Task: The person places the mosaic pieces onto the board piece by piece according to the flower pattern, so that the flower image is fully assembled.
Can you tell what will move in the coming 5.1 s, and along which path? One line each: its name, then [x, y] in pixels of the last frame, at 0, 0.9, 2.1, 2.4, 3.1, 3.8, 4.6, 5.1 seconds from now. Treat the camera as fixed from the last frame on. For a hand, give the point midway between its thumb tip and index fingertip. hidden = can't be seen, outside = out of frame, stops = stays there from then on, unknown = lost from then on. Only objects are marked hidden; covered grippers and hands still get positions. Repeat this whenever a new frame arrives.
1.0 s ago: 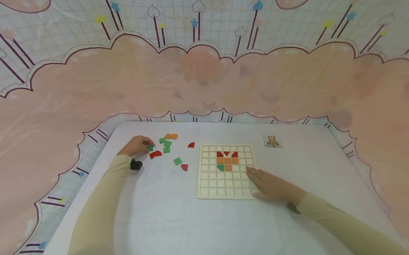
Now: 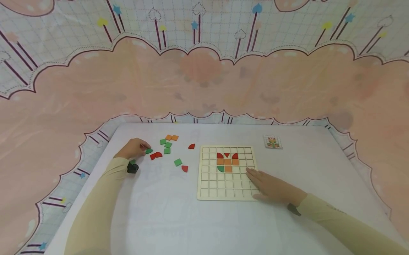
green quarter-circle tile: [149, 151] [149, 151] [190, 147] [205, 151] [230, 164] [236, 168] stops
left hand: [144, 152] [145, 152] [185, 148] [201, 151] [226, 165] [232, 170] [229, 169] [216, 165]

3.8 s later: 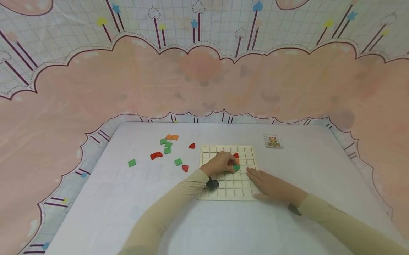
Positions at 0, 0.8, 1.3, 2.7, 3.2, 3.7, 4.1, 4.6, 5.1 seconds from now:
left hand: [233, 170] [229, 169] [216, 165] [162, 153] [163, 150] [164, 152] [167, 155] stops

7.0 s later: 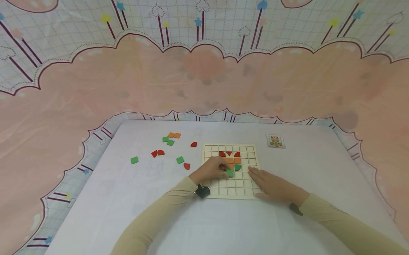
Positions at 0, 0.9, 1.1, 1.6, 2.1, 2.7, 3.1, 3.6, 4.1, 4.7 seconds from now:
left hand: [226, 174] [226, 176] [226, 176] [226, 175] [219, 171] [184, 165] [181, 167] [188, 167] stops

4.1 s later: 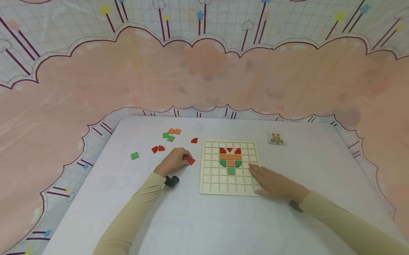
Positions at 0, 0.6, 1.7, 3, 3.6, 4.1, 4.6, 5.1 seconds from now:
red quarter-circle tile: [191, 161] [190, 161] [191, 160] [221, 170] stops
left hand: [188, 162] [187, 162] [187, 161] [218, 170] [219, 171] [218, 171] [217, 170] [197, 151]

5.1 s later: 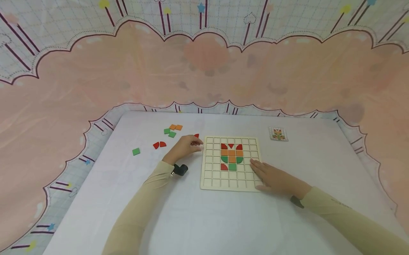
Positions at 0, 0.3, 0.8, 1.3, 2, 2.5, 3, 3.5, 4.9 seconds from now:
red quarter-circle tile: [196, 135] [195, 136] [196, 137] [197, 140] [197, 140] [197, 139] [206, 143] [222, 152] [238, 166]
left hand: [198, 147] [193, 139] [194, 138] [193, 140] [194, 140] [194, 140] [203, 143] [219, 152] [235, 166]

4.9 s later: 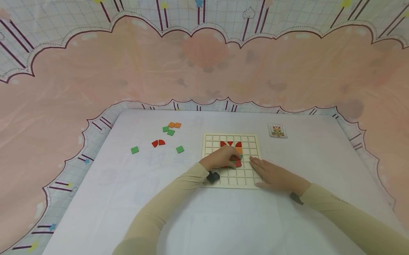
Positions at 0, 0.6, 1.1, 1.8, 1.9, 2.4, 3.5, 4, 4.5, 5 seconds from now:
left hand: [235, 164] [237, 166] [235, 166] [237, 167] [236, 167] [235, 167] [213, 154] [188, 149] [177, 150] [176, 150]

